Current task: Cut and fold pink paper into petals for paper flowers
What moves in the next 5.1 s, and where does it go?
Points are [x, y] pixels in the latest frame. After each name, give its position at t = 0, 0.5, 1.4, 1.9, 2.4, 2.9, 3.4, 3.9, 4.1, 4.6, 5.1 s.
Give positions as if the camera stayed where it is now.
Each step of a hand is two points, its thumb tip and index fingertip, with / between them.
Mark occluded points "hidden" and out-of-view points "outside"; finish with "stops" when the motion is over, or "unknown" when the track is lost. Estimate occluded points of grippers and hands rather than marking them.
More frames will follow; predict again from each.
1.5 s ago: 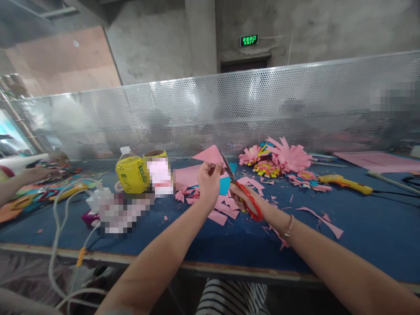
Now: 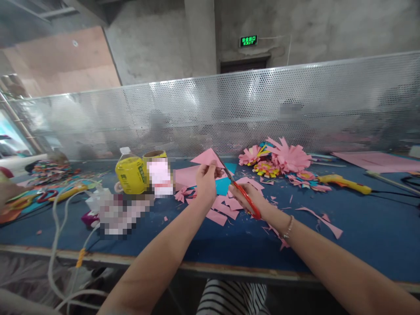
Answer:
small pink paper square: [207, 158] [211, 161] [214, 162] [212, 161] [214, 162] [216, 163] [216, 163] [215, 163] [217, 164] stops
left hand: [216, 161]/[216, 168] [219, 163]/[219, 170] [224, 165]/[224, 173] [221, 164]/[221, 171] [224, 164]/[223, 171] [226, 166]/[225, 173] [226, 166]/[224, 174] [224, 165]/[223, 172] [227, 167]/[225, 175] stops
right hand: [227, 189]/[236, 198] [230, 186]/[235, 199] [232, 184]/[235, 198] stops

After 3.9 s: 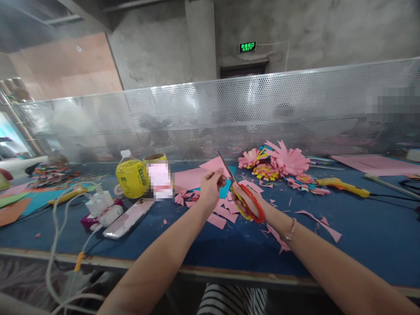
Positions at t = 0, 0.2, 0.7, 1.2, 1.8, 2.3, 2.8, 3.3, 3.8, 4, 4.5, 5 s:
red and yellow handled scissors: [239, 188] [239, 188] [239, 188] [239, 186] [240, 183] [250, 175] [251, 189] [245, 181] [243, 184] [241, 185] stops
small pink paper square: [215, 166] [217, 167] [217, 167] [219, 167] [222, 169] [229, 179] [233, 179] [217, 167] [213, 164] stops
left hand: [223, 168]/[222, 176] [226, 170]/[224, 178] [227, 170]/[225, 178] [228, 172]/[226, 179] [231, 173]/[228, 182] [231, 187]/[228, 188] [237, 178]/[234, 182] [217, 166]/[214, 174] [216, 167]/[214, 171] [218, 167]/[215, 171] stops
right hand: [233, 183]/[233, 199] [234, 183]/[231, 200] [233, 185]/[233, 200] [233, 184]/[234, 199] [234, 182]/[236, 196] [240, 176]/[244, 183] [236, 184]/[244, 186] [237, 181]/[244, 188] [234, 188]/[241, 193] [233, 188]/[240, 194] [234, 185]/[239, 195] [235, 184]/[238, 195]

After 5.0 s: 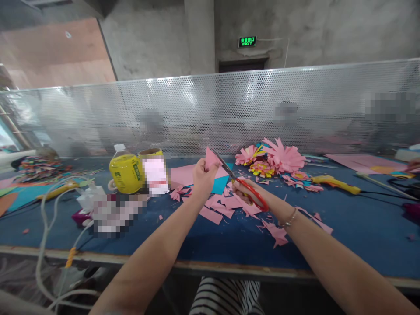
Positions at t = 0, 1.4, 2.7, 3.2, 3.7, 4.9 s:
small pink paper square: [212, 158] [211, 158] [212, 158] [212, 158] [215, 160] [220, 163]
left hand: [217, 163]/[215, 166] [218, 163]/[213, 168] [215, 160]/[209, 169] [214, 160]/[208, 170] [218, 163]/[211, 172] [223, 166]/[217, 175]

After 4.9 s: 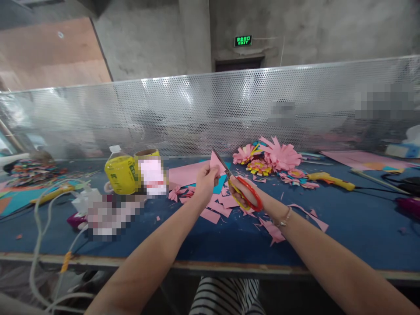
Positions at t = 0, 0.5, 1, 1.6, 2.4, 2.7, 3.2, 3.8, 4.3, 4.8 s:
red and yellow handled scissors: [234, 180] [237, 178] [239, 188] [240, 195] [240, 195] [240, 195] [240, 195] [237, 192] [239, 195] [237, 192]
small pink paper square: [217, 163] [218, 166] [221, 168] [227, 176] [229, 176] [228, 174] [227, 173] [220, 172] stops
left hand: [219, 166]/[214, 175] [219, 167]/[213, 174] [219, 169]/[218, 172] [226, 174]/[225, 174] unknown
right hand: [228, 177]/[233, 192] [231, 174]/[235, 188] [236, 192]/[237, 189] [234, 179]/[233, 181] [235, 175]/[238, 176] [235, 176]/[237, 175] [235, 177]/[238, 174] [237, 197]/[240, 196] [234, 178]/[234, 175] [236, 194]/[238, 193]

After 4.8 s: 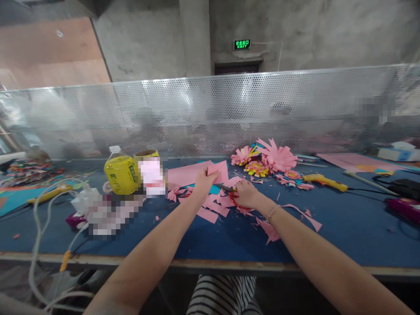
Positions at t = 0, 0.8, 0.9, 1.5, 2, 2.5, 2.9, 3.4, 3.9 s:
red and yellow handled scissors: [234, 192] [234, 181] [233, 181] [232, 183] [232, 182] [231, 182] [233, 181] [233, 181] hidden
small pink paper square: [219, 172] [208, 163] [208, 163] [212, 165] [213, 165] [212, 164] [215, 166] stops
left hand: [220, 172]/[219, 169] [207, 163]/[208, 166] [208, 164]/[209, 168] [214, 165]/[213, 170] [215, 166]/[214, 170] [215, 166]/[214, 171] [219, 169]/[216, 174] stops
right hand: [233, 194]/[235, 194] [228, 178]/[229, 184] [227, 179]/[228, 186] [227, 179]/[227, 188] [226, 180]/[226, 189] [224, 180]/[226, 189] [228, 177]/[227, 188] [228, 179]/[227, 189] unknown

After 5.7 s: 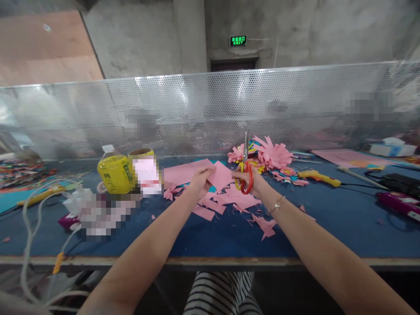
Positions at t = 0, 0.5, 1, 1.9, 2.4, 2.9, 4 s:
red and yellow handled scissors: [245, 166] [248, 167] [246, 168] [244, 166] [248, 190] stops
small pink paper square: [220, 176] [223, 162] [221, 164] [223, 172] [219, 170] [226, 176] [225, 176]
left hand: [217, 169]/[217, 168] [220, 171]/[220, 168] [221, 173]/[219, 168] [219, 173]/[215, 170] [218, 171]/[217, 168] [222, 176]/[220, 176] [224, 177]/[223, 172]
right hand: [231, 174]/[237, 172] [231, 173]/[237, 173] [230, 174]/[235, 174] [231, 174]/[239, 173] [243, 181]/[250, 181] [231, 177]/[230, 175] [229, 174]/[227, 171]

